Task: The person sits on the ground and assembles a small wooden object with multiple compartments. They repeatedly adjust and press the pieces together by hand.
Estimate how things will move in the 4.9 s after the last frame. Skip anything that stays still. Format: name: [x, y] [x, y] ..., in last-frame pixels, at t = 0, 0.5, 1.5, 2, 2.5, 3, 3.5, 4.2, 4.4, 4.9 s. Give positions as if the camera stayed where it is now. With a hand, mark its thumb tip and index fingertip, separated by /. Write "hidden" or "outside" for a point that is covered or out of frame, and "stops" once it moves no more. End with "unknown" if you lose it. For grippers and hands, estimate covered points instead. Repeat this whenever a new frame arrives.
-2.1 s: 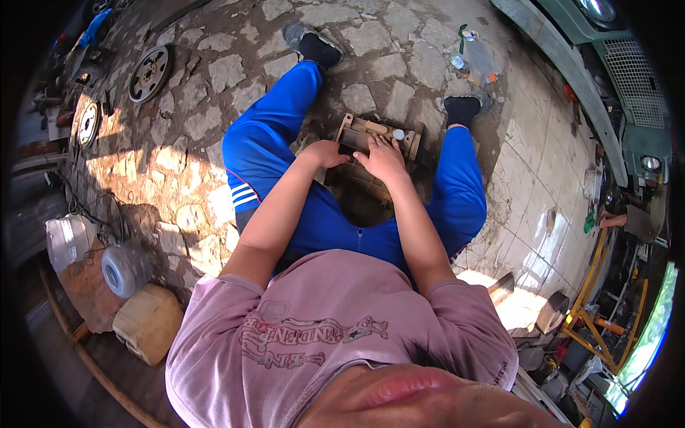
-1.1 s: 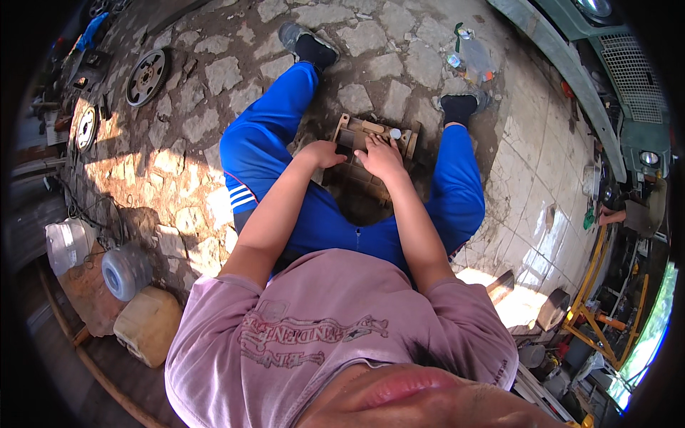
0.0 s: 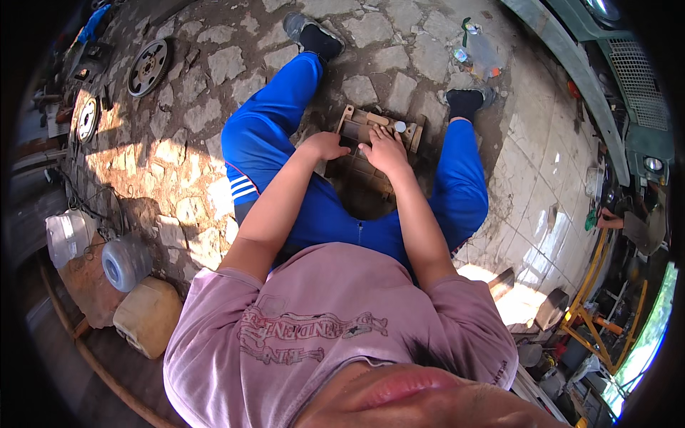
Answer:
brown sandpaper piece: [359, 132] [359, 132] [366, 135] [349, 110] [354, 108] [345, 109] [339, 105] stops
left hand: [349, 153]/[334, 144] [350, 152]/[335, 143] [356, 154]/[346, 149] [356, 158]/[348, 148] [346, 133]/[344, 119] [342, 134]/[344, 108] [331, 120]/[336, 108] stops
right hand: [361, 145]/[373, 128] [364, 147]/[374, 127] [373, 134]/[372, 128] [348, 133]/[353, 115] [352, 136]/[354, 122] [396, 137]/[411, 122] [389, 126]/[409, 119] stops

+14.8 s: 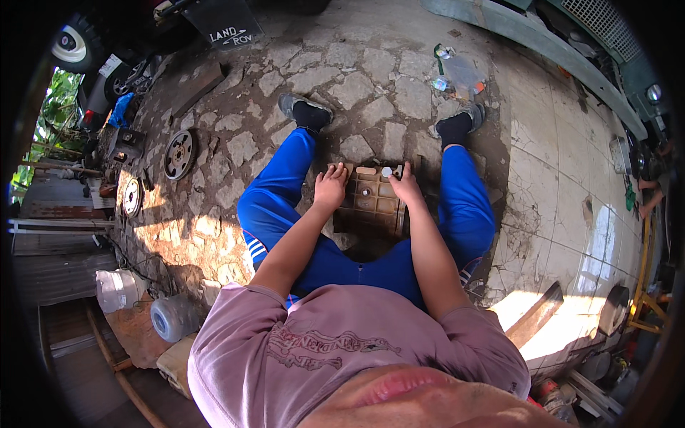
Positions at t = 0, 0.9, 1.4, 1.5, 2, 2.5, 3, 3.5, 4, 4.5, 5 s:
brown sandpaper piece: [345, 170] [342, 176] [341, 171] [341, 170] [340, 167] [339, 165] [340, 169] [332, 186] [340, 199] [356, 200] [362, 202]
right hand: [387, 175]/[407, 161] [385, 179]/[405, 164] [385, 176]/[404, 161] [386, 176]/[406, 161] [385, 176]/[405, 161] [386, 175]/[406, 161] [387, 175]/[406, 161] [387, 176]/[407, 162] [386, 172]/[403, 157] [418, 162]/[423, 157] [405, 170]/[411, 164]

